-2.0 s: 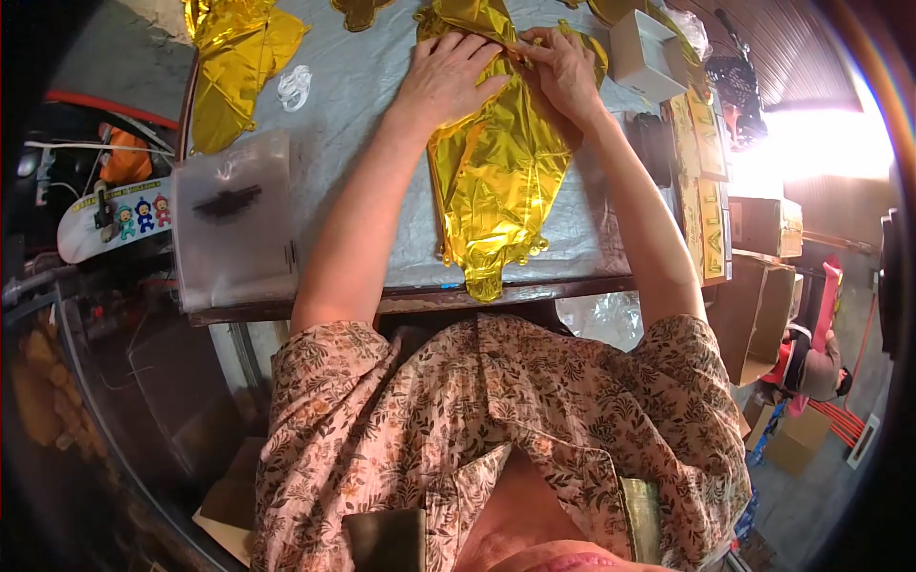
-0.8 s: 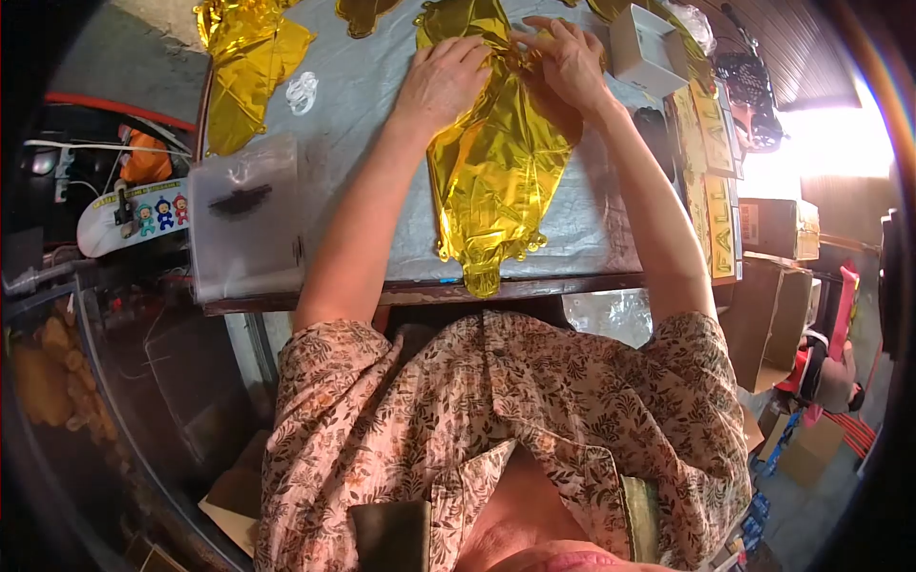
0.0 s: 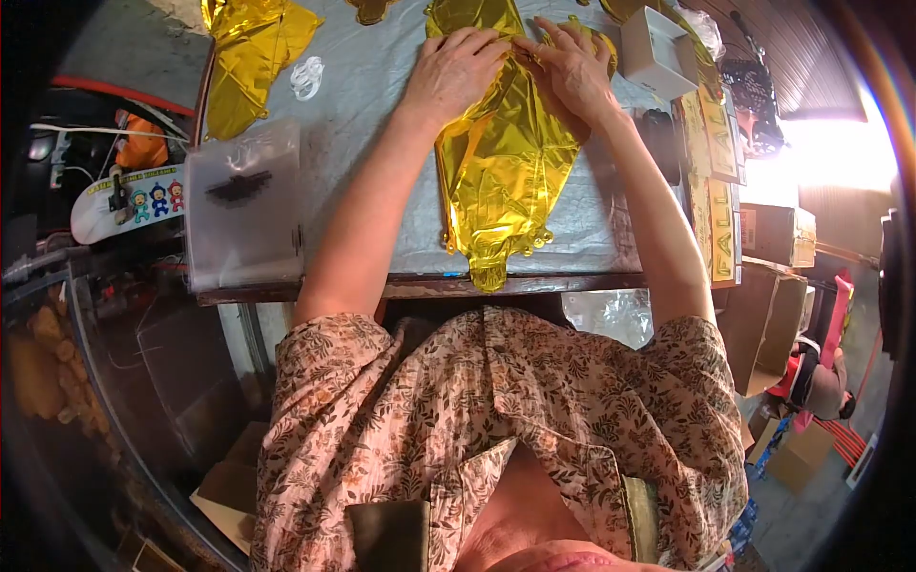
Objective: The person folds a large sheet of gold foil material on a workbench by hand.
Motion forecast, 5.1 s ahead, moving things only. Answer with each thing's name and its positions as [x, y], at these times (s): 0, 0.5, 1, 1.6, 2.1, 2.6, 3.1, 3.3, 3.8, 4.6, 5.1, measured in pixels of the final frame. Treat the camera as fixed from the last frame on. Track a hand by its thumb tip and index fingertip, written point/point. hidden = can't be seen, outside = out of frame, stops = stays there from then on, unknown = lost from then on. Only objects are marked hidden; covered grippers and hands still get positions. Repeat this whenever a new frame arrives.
gold foil balloon: [504, 132] [508, 131] [512, 127] [506, 129] [500, 124] [495, 126] [485, 120] stops
left hand: [500, 66]/[505, 42] [498, 65]/[506, 43] [500, 62]/[504, 41] [500, 63]/[504, 41] [482, 74]/[488, 56] [469, 82]/[463, 83] [408, 7]/outside [468, 41]/[491, 18] [553, 474]/[637, 471] [495, 91]/[490, 57] [502, 52]/[517, 37]
right hand: [530, 60]/[517, 40] [584, 64]/[569, 47] [596, 79]/[616, 79] [560, 41]/[555, 35] [571, 84]/[531, 47] [548, 82]/[523, 50] stops

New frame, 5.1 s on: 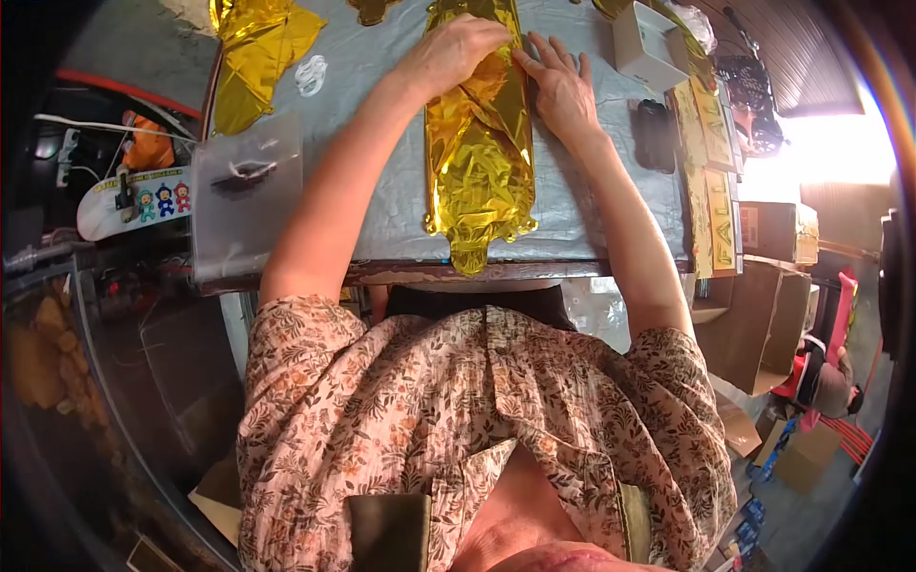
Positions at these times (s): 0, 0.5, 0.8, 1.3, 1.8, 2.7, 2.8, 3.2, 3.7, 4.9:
left hand: [495, 48]/[510, 33] [494, 50]/[516, 39] [496, 46]/[519, 39] [493, 49]/[516, 46] [503, 52]/[518, 48] [509, 58]/[522, 48] [510, 63]/[522, 49] [509, 69]/[521, 51] [510, 66]/[522, 50] [423, 100]/[454, 81]
right hand: [541, 77]/[514, 49] [540, 78]/[514, 47] [544, 78]/[515, 48] [526, 96]/[509, 56] [503, 144]/[487, 92] [519, 162]/[511, 112] [521, 170]/[515, 119] [543, 214]/[529, 164] [518, 96]/[507, 71] [513, 103]/[494, 80]

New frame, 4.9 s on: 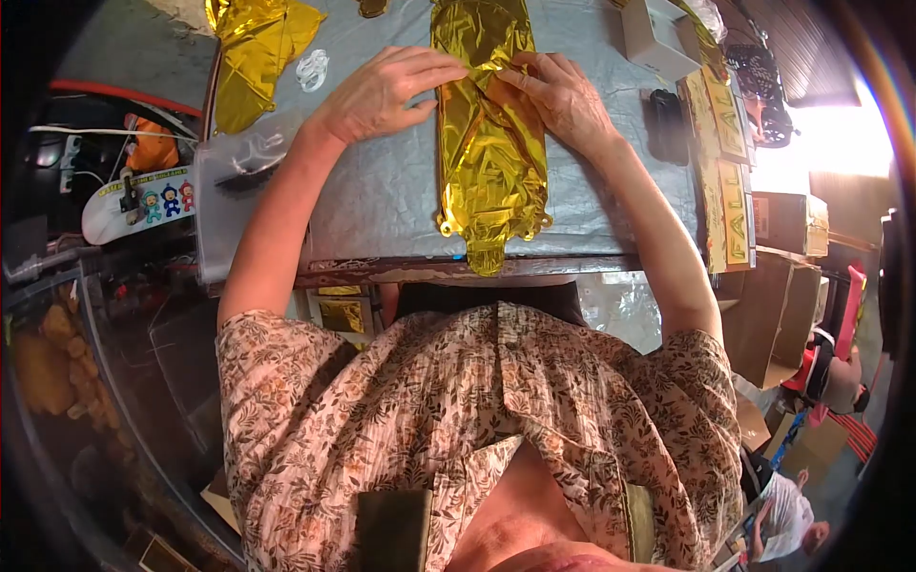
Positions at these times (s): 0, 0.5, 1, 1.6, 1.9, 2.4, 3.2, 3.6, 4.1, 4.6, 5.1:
left hand: [429, 92]/[462, 72] [437, 59]/[463, 47] [460, 85]/[471, 63] [520, 42]/[526, 33] [518, 45]/[524, 35] [520, 46]/[524, 37] [518, 45]/[524, 36] [509, 32]/[523, 15] [426, 109]/[464, 89] [450, 103]/[476, 68] [461, 98]/[479, 71]
right hand: [523, 93]/[502, 70] [522, 95]/[495, 74] [519, 99]/[492, 76] [523, 100]/[492, 77] [510, 96]/[479, 65] [470, 198]/[430, 134] [556, 86]/[519, 69] [545, 89]/[519, 73] stops

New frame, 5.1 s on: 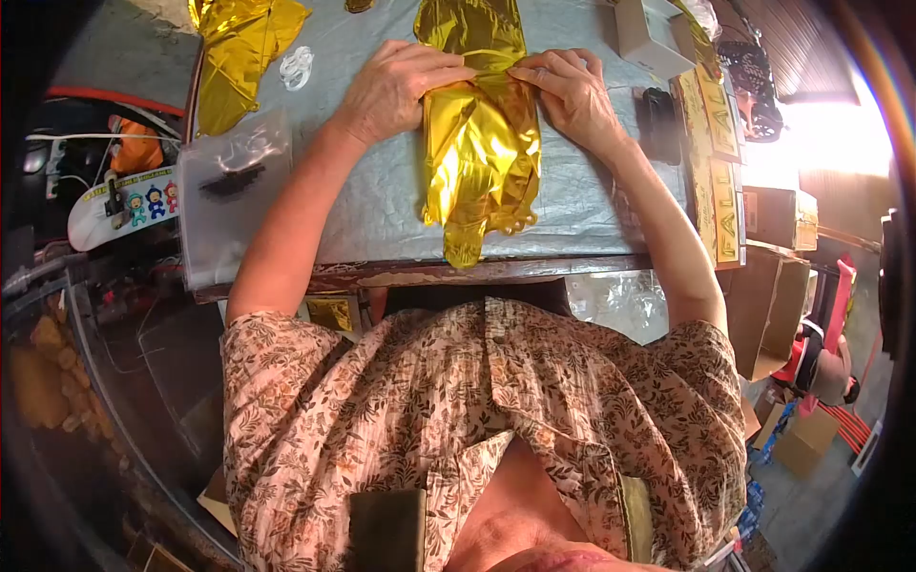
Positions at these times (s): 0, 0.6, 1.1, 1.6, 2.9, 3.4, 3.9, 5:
gold foil balloon: [481, 97] [482, 30] [472, 26] [473, 26] [465, 22] [463, 33] [465, 38] [459, 39]
left hand: [450, 96]/[468, 68] [442, 37]/[430, 45] [438, 52]/[420, 45] [433, 54]/[416, 50] [431, 64]/[403, 51] [492, 17]/outside [488, 23]/[507, 6] [489, 15]/outside
right hand: [539, 85]/[517, 71] [518, 56]/[521, 48] [517, 52]/[524, 46] [520, 56]/[529, 49] [459, 90]/[497, 31] [460, 92]/[498, 34] [470, 122]/[461, 55] [477, 67]/[489, 16]

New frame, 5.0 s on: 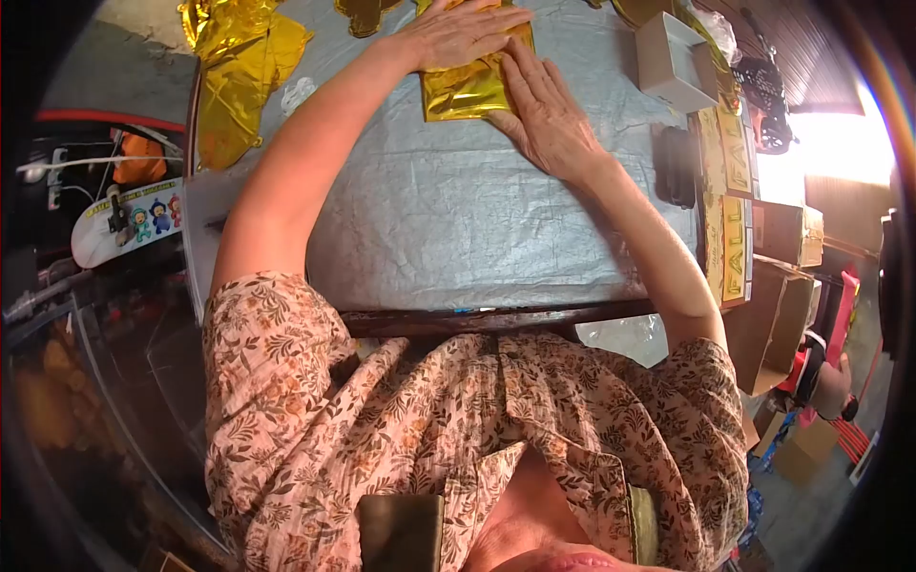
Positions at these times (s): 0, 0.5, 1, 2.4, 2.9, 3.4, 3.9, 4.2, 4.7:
gold foil balloon: [472, 71] [476, 53] [480, 50] [478, 52] [483, 50] [509, 208] [505, 170] [512, 179] [512, 180]
left hand: [505, 43]/[519, 16] [474, 111]/[465, 48] [476, 115]/[461, 50] [449, 58]/[403, 31] [450, 53]/[444, 37] [426, 229]/[467, 214] [457, 120]/[475, 98] [492, 168]/[502, 144] [494, 183]/[508, 172]
right hand: [492, 107]/[506, 50] [489, 114]/[501, 56] [525, 35]/[538, 38] [518, 39]/[530, 45] [545, 44]/[539, 46] [574, 219]/[568, 212] [573, 199]/[558, 174] [581, 189]/[564, 143] [563, 200]/[550, 151]

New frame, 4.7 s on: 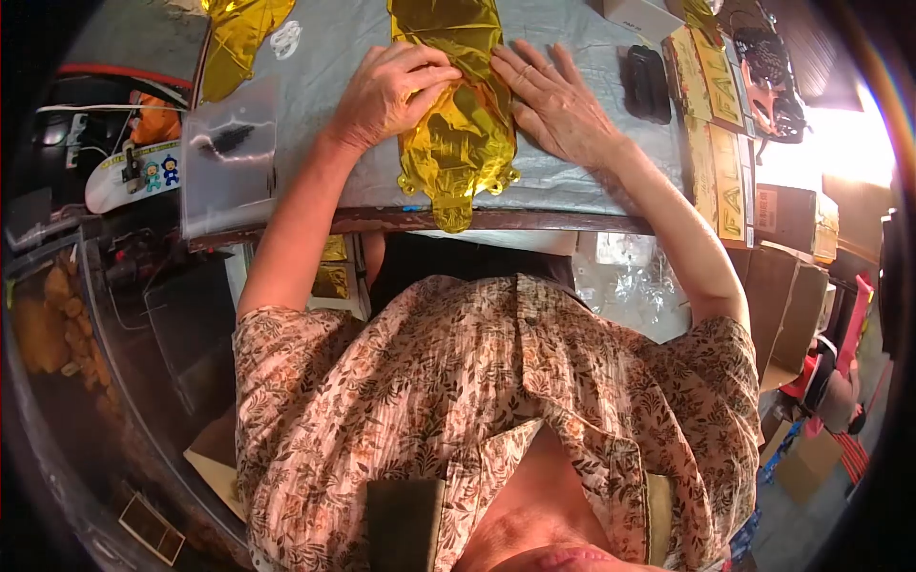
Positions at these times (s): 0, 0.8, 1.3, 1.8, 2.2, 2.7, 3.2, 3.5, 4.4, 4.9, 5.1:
gold foil balloon: [461, 83] [450, 73] [447, 78] [448, 65] [450, 68] [453, 71] [452, 71] [454, 65] stops
left hand: [443, 85]/[455, 74] [482, 16]/[492, 10] [476, 20]/[492, 14] [471, 19]/[483, 8] [483, 24]/[494, 13] [492, 26]/[506, 14] [495, 21]/[510, 6] outside outside stops
right hand: [517, 104]/[496, 56] [505, 109]/[496, 60] [482, 152]/[479, 86] [483, 172]/[482, 98] [483, 173]/[484, 97] [484, 174]/[485, 100] [488, 175]/[486, 100] [498, 174]/[496, 103] [450, 58]/[486, 12] stops

